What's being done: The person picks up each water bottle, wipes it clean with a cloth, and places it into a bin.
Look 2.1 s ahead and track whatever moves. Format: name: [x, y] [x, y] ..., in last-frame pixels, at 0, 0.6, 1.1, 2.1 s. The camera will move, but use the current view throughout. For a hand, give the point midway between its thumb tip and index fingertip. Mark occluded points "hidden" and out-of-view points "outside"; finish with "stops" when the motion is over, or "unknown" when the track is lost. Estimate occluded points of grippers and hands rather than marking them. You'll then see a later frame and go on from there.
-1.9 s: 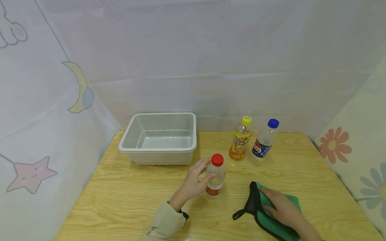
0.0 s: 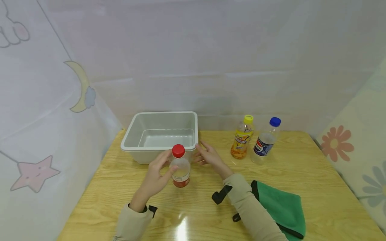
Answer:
clear water bottle with red cap: [180, 168] [171, 153] [157, 132] [141, 111]
left hand: [181, 159] [169, 142] [151, 119] [136, 95]

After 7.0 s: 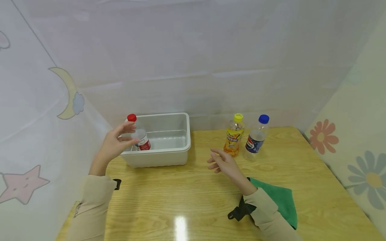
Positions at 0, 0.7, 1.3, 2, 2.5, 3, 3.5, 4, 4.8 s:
left hand: [140, 132] [164, 160] [184, 171] [191, 175] [205, 166] [223, 150] [229, 135] [234, 128] [239, 128]
right hand: [215, 151] [230, 170] [244, 179] [258, 200] [260, 204] [260, 203] [259, 202] [260, 202] [262, 196]

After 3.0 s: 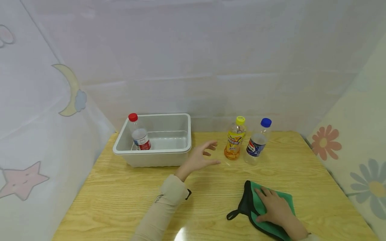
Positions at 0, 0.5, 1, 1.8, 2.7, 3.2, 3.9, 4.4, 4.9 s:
iced tea bottle with yellow cap: [235, 139] [235, 139] [235, 139] [235, 139] [234, 148] [232, 157] [224, 165] [218, 175] [215, 177]
green cloth with black trim: [266, 210] [266, 210] [266, 210] [268, 208] [267, 205] [265, 197] [262, 188] [260, 185] [253, 186]
left hand: [224, 152] [230, 137] [235, 130] [240, 130] [239, 138] [237, 148] [228, 157] [221, 168] [218, 171]
right hand: [259, 207] [259, 206] [259, 206] [262, 200] [267, 192] [268, 186] [267, 178] [266, 173] [256, 171]

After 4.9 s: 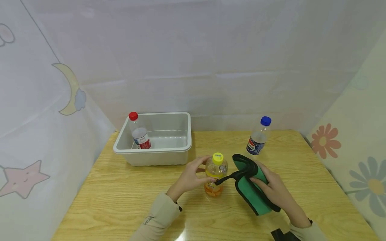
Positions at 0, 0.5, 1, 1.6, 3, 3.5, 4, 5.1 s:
green cloth with black trim: [253, 185] [246, 182] [238, 183] [233, 189] [234, 182] [232, 181] [232, 187] [232, 187]
right hand: [255, 170] [245, 167] [238, 169] [235, 174] [242, 177] [238, 180] [239, 182] [239, 176]

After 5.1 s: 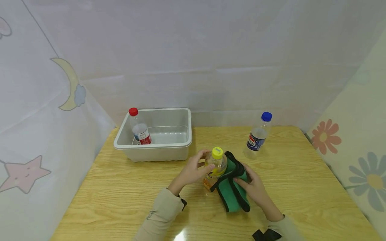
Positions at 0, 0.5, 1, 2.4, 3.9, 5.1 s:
green cloth with black trim: [232, 183] [235, 175] [234, 176] [231, 187] [236, 175] [232, 182]
right hand: [239, 171] [240, 163] [236, 164] [231, 170] [237, 161] [232, 165]

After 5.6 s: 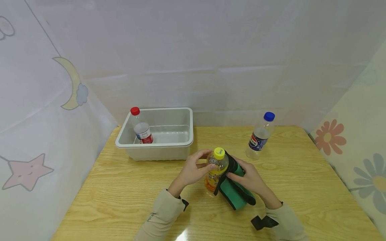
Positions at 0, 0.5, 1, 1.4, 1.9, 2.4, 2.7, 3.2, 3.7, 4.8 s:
green cloth with black trim: [235, 183] [233, 187] [236, 187] [238, 179] [239, 175] [237, 175] [236, 177] [236, 183] [235, 187] [234, 187]
right hand: [231, 166] [230, 169] [232, 169] [238, 165] [239, 162] [236, 162] [235, 163] [233, 165] stops

